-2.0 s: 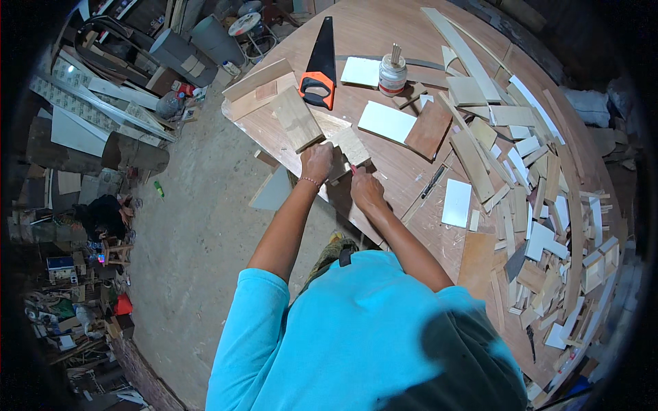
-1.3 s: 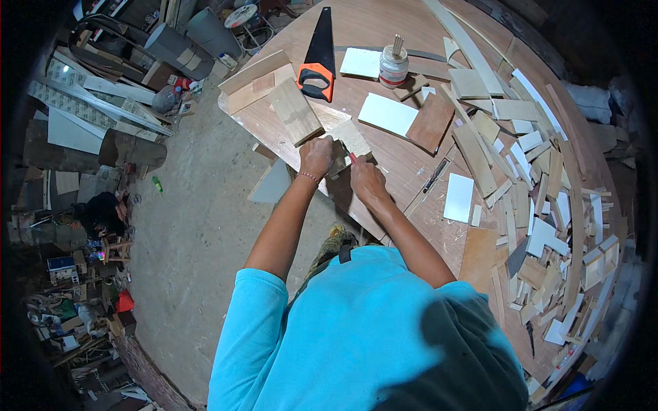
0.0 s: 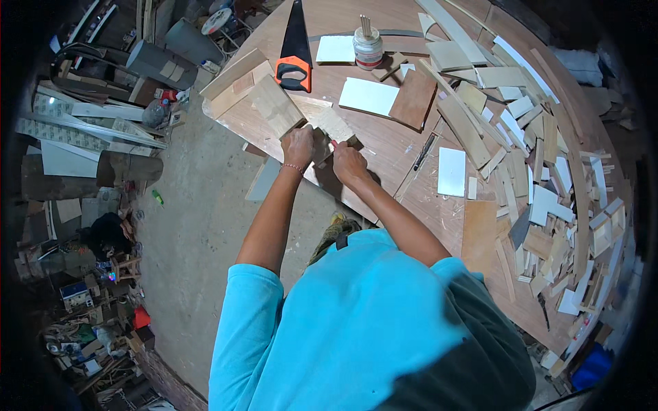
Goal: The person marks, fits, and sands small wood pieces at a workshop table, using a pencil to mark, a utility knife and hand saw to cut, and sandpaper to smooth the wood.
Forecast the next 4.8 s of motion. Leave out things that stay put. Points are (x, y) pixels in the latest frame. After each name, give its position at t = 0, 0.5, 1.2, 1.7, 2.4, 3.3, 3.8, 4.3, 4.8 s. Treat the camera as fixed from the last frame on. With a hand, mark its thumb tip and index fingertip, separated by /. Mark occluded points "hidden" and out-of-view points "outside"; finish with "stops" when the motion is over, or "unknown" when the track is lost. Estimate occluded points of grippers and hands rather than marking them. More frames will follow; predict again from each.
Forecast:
small square plywood piece: (321, 147) (315, 146) (345, 172) (312, 187) (218, 169) (207, 166) (212, 171) (218, 177) (224, 184)
red utility knife: (335, 146) (345, 148) (385, 155) (388, 172) hidden hidden hidden hidden hidden
wooden sanding board with maroon sandpaper: (277, 106) (277, 106) (277, 106) (277, 106) (271, 103) (221, 129) (205, 173) (203, 170) (204, 157)
left hand: (309, 137)/(308, 138) (308, 138)/(306, 135) (339, 171)/(337, 167) (306, 185)/(308, 178) (213, 173)/(217, 155) (211, 171)/(197, 161) (224, 176)/(215, 169) (233, 181)/(228, 174) (225, 183)/(219, 177)
right hand: (338, 151)/(342, 153) (343, 152)/(348, 156) (382, 160)/(390, 151) (327, 152)/(327, 144) (269, 127)/(279, 96) (227, 146)/(225, 122) (222, 188)/(206, 167) (215, 186)/(201, 164) (203, 166)/(201, 143)

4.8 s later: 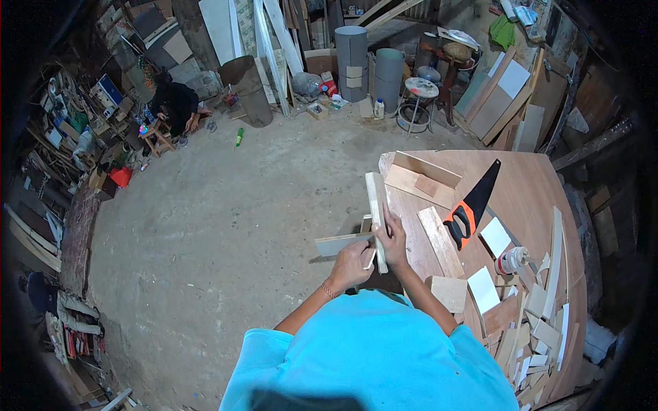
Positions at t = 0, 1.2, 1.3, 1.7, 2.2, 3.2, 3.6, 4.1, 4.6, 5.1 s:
wooden sanding board with maroon sandpaper: (377, 221) (369, 222) (354, 232) (354, 228) (366, 213) (348, 210) (357, 213) (377, 209) (354, 216) (357, 217)
left hand: (371, 259)/(370, 248) (362, 268)/(367, 255) (356, 275)/(360, 260) (361, 265)/(364, 255) (365, 262)/(363, 255) (368, 250)/(367, 239) (366, 257)/(365, 246) (371, 255)/(373, 241) (366, 257)/(367, 241) (366, 265)/(368, 247)
right hand: (373, 229)/(383, 207) (366, 235)/(374, 209) (356, 257)/(360, 226) (354, 252)/(357, 222) (363, 233)/(371, 204) (352, 241)/(353, 205) (359, 237)/(364, 203) (372, 225)/(382, 195) (357, 244)/(360, 210) (358, 244)/(361, 211)

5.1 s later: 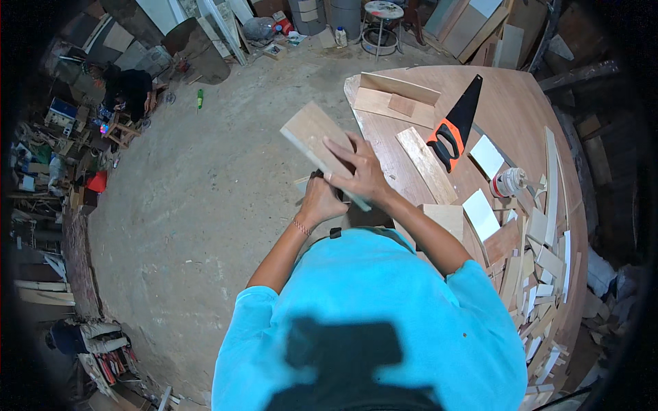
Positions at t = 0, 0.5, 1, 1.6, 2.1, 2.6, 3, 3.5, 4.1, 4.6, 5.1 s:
small square plywood piece: (342, 191) (339, 191) (343, 187) (338, 181) (335, 174) (341, 182) (345, 180) (353, 177) (349, 185) (362, 187) hidden
wooden sanding board with maroon sandpaper: (324, 150) (328, 131) (340, 129) (373, 129) (343, 137) (336, 143) (341, 136) (358, 127) (350, 138) (364, 135) (332, 145)
left hand: (346, 201)/(345, 182) (348, 193)/(343, 179) (350, 190)/(349, 182) (339, 177)/(361, 167) (348, 181)/(357, 170) (353, 180)/(352, 172) (354, 180)/(352, 172) (356, 179)/(354, 172) (348, 183)/(349, 170) (360, 190)/(363, 176) (342, 195)/(348, 176)
right hand: (331, 180)/(327, 143) (328, 160)/(330, 124) (338, 154)/(345, 118) (368, 137)/(380, 110) (345, 159)/(353, 127) (339, 167)/(344, 132) (342, 162)/(347, 126) (354, 145)/(364, 113) (351, 160)/(359, 127) (363, 148)/(372, 119) (335, 174)/(341, 138)

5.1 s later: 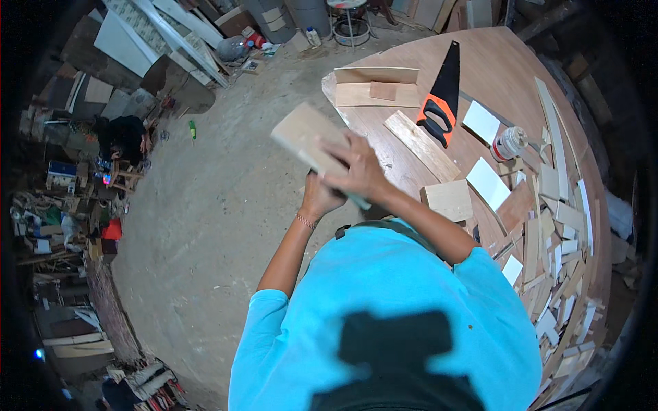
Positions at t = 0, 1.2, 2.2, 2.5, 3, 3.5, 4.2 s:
wooden sanding board with maroon sandpaper: (318, 150) (323, 147) (357, 134) (360, 138) (359, 141) (352, 156) (357, 124)
left hand: (341, 196)/(343, 175) (354, 179)/(352, 167) (334, 166)/(352, 153) (342, 167)/(345, 157) (345, 168)/(350, 160) (331, 148)/(338, 148) (347, 158)/(351, 160)
right hand: (326, 178)/(324, 141) (332, 176)/(329, 135) (360, 137)/(355, 114) (365, 139)/(359, 123) (359, 142)/(358, 121) (353, 162)/(358, 133) (354, 128)/(361, 108)

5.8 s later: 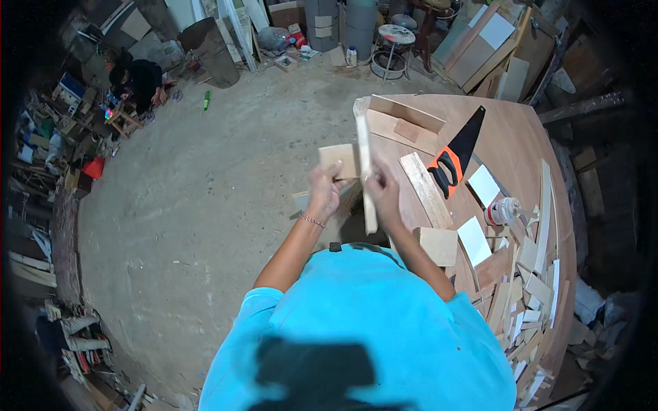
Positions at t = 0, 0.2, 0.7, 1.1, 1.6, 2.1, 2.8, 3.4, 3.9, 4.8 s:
small square plywood piece: (339, 162) (351, 159) (366, 184) (340, 198) (352, 183) (357, 185) (352, 181) (346, 184) (341, 186) (337, 200)
wooden sanding board with maroon sandpaper: (366, 173) (377, 178) (394, 161) (357, 172) (370, 147) (377, 146) (370, 157) (353, 170) (376, 155) (346, 156)
left hand: (343, 163)/(343, 159) (347, 160)/(345, 155) (371, 187)/(369, 177) (341, 161)/(353, 166) (344, 164)/(352, 172) (362, 174)/(363, 172) (360, 189)/(356, 172) (364, 186)/(360, 174) (348, 173)/(349, 171) (330, 181)/(341, 185)
right hand: (367, 176)/(375, 157) (391, 177)/(373, 171) (408, 161)/(388, 152) (356, 191)/(371, 157) (365, 160)/(381, 132) (376, 153)/(388, 128) (368, 168)/(380, 140) (355, 188)/(364, 155) (376, 158)/(378, 141) (345, 161)/(354, 137)

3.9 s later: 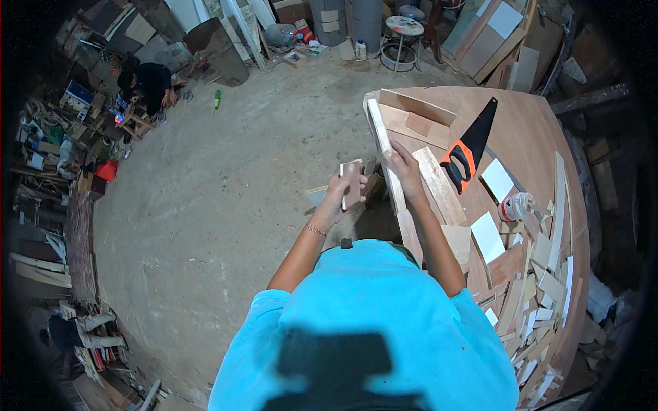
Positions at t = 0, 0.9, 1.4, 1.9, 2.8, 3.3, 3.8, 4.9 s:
small square plywood piece: (351, 184) (347, 198) (346, 180) (356, 192) (318, 178) (297, 205) (299, 265) (346, 301)
wooden sanding board with maroon sandpaper: (385, 152) (354, 154) (371, 170) (380, 155) (356, 190) (333, 213) (338, 272) (364, 299)
left hand: (357, 171)/(358, 168) (340, 179)/(351, 182) (339, 169)/(345, 166) (350, 188)/(350, 181) (313, 169)/(312, 169) (290, 209)/(278, 199) (292, 273)/(276, 261) (342, 309)/(322, 295)
right hand: (385, 155)/(387, 138) (353, 159)/(361, 134) (380, 167)/(370, 156) (392, 150)/(373, 148) (355, 194)/(353, 171) (350, 201)/(328, 209) (354, 263)/(331, 264) (383, 291)/(357, 290)

